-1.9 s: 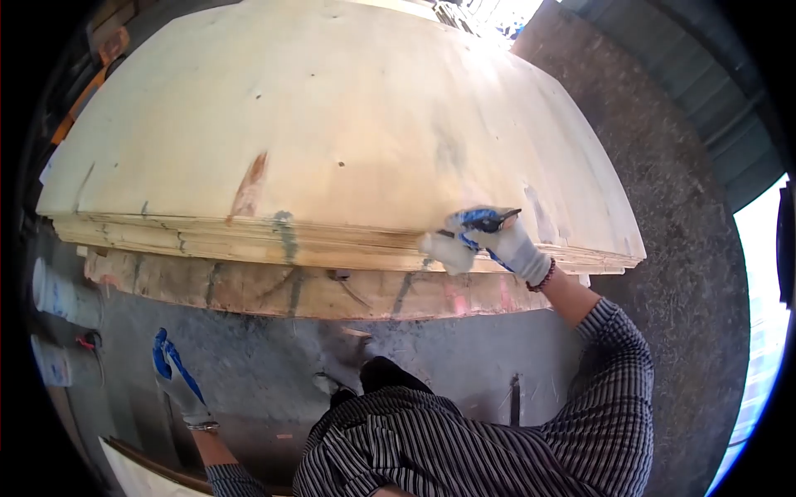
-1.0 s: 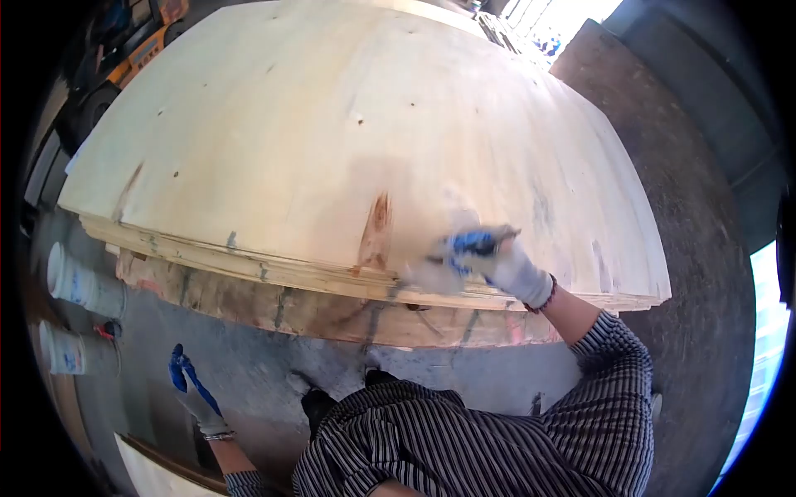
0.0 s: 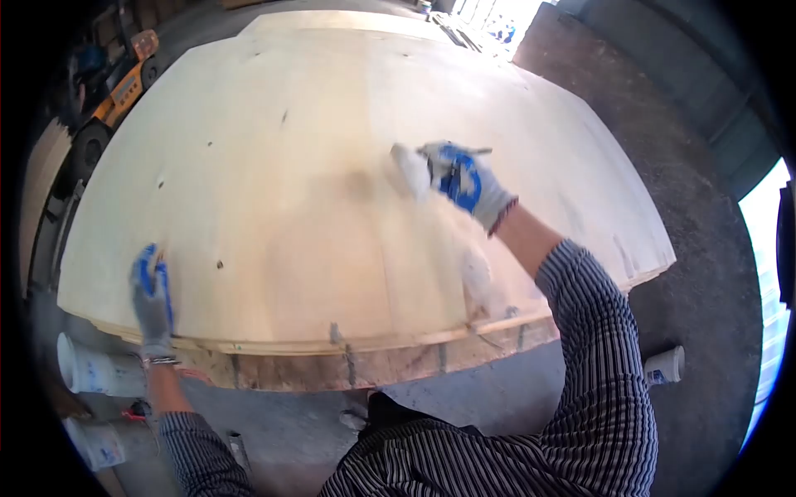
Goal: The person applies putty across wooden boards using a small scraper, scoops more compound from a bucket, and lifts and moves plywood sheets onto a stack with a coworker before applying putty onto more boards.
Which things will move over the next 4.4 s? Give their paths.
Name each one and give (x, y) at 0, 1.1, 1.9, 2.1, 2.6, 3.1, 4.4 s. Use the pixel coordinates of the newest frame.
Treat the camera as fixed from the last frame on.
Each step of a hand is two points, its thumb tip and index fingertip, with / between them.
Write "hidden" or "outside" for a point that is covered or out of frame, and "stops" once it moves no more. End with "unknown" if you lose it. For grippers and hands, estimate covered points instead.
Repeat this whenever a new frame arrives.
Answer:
small putty scraper: (423, 166) (437, 281) (250, 270) (251, 265) (183, 353) (155, 306) (123, 315)
left hand: (152, 271)/(145, 253) (191, 301)/(181, 286) (191, 484)/(172, 458) unknown
right hand: (437, 152)/(425, 148) (454, 286)/(442, 273) (240, 258)/(243, 249) (242, 258)/(251, 245) (183, 347)/(178, 327) (149, 310)/(158, 297) (118, 308)/(124, 298)

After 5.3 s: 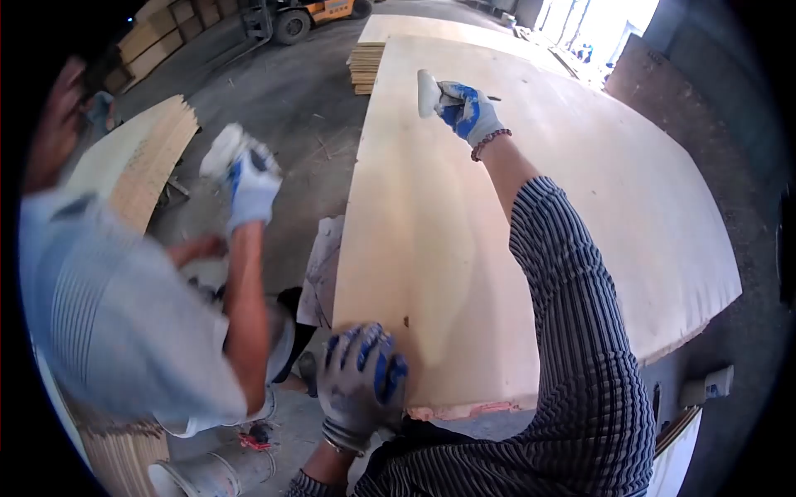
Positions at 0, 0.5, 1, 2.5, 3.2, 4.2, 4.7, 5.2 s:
small putty scraper: (437, 94) (413, 123) (399, 358) (477, 212) (298, 444) hidden hidden hidden
left hand: (393, 362)/(383, 340) (397, 380)/(393, 359) (330, 425)/(327, 403) (262, 449)/(258, 435) (232, 452)/(229, 438) (170, 459)/(165, 443) outside (181, 495)/outside
right hand: (445, 92)/(442, 93) (404, 116)/(415, 115) (418, 368)/(408, 350) (478, 195)/(477, 192) (296, 439)/(296, 424) (288, 428)/(291, 417) (471, 466)/(472, 463) (430, 450)/(431, 448)

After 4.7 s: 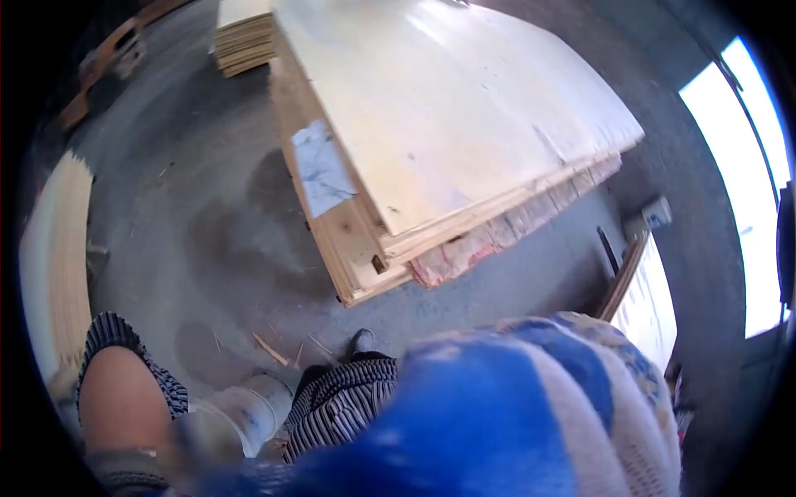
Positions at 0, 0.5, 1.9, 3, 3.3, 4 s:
large pale plywood sheet: (442, 81) (442, 81) (442, 81) (408, 58) (404, 20) outside
left hand: (498, 469)/(555, 430) (480, 301)/(500, 269) (375, 112)/(413, 99) (395, 89)/(418, 89) (412, 35)/(430, 34) outside
right hand: (497, 343)/(496, 341) (460, 341)/(458, 340) (409, 283)/(413, 282) (395, 134)/(389, 137) (404, 74)/(398, 80) outside

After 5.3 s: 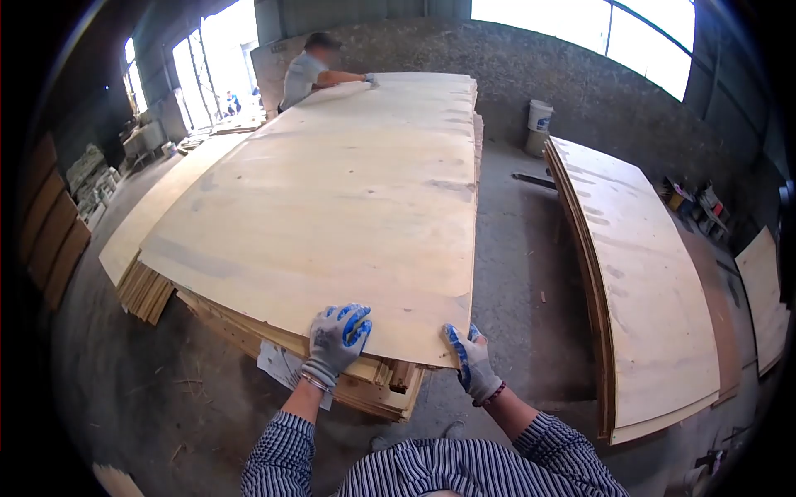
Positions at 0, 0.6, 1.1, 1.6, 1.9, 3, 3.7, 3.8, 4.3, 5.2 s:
large pale plywood sheet: (361, 174) (357, 176) (355, 171) (363, 173) (365, 178) (345, 180) (345, 183) (345, 182) (347, 180) (340, 181)

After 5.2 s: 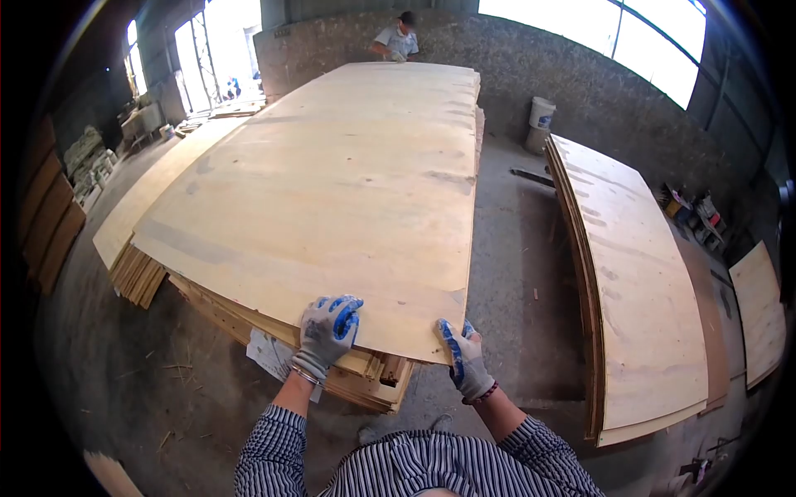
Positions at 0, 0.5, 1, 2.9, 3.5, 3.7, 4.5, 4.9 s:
large pale plywood sheet: (359, 163) (421, 153) (445, 150) (470, 129) (762, 199) (700, 224) (679, 325) (679, 325)
left hand: (354, 318)/(360, 305) (377, 303)/(384, 289) (364, 289)/(364, 279) (222, 232)/(193, 205) unknown
right hand: (446, 324)/(441, 316) (469, 307)/(462, 302) (476, 307)/(463, 302) (501, 392)/(493, 396) (602, 387)/(590, 390) (625, 384)/(618, 390) (634, 427)/(630, 422) (623, 492)/(617, 488)

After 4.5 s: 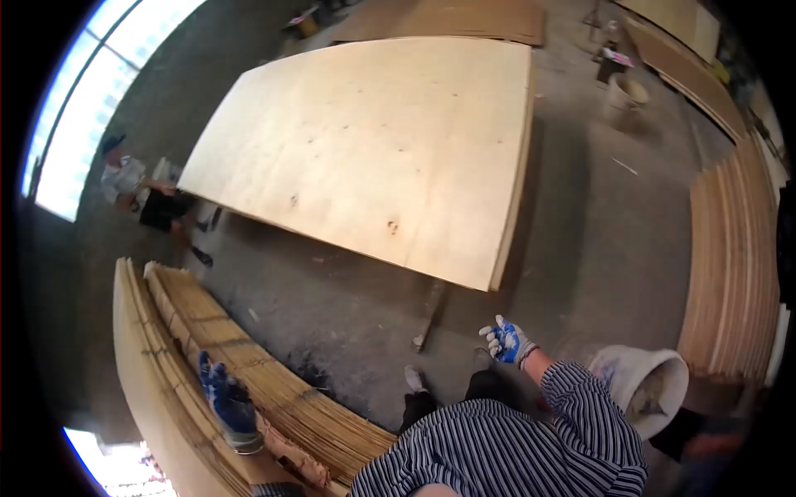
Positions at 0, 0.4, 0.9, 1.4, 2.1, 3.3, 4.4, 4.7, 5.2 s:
small putty scraper: hidden hidden hidden hidden (613, 460) (608, 476) (434, 95) (442, 107) (398, 182)
left hand: (217, 372)/(204, 351) (323, 298)/(329, 284) (453, 322)/(465, 311) (572, 403)/(582, 391) (586, 419)/(585, 402) (413, 364)/(420, 353) (326, 185)/(316, 176) (327, 183)/(318, 174) (327, 189)/(317, 181)
right hand: (499, 317)/(484, 334) (575, 394)/(563, 398) (596, 473)/(598, 473) (602, 456)/(605, 451) (613, 460)/(610, 458) (606, 479)/(612, 472) (438, 95)/(437, 95) (442, 99)/(446, 99) (404, 181)/(400, 179)

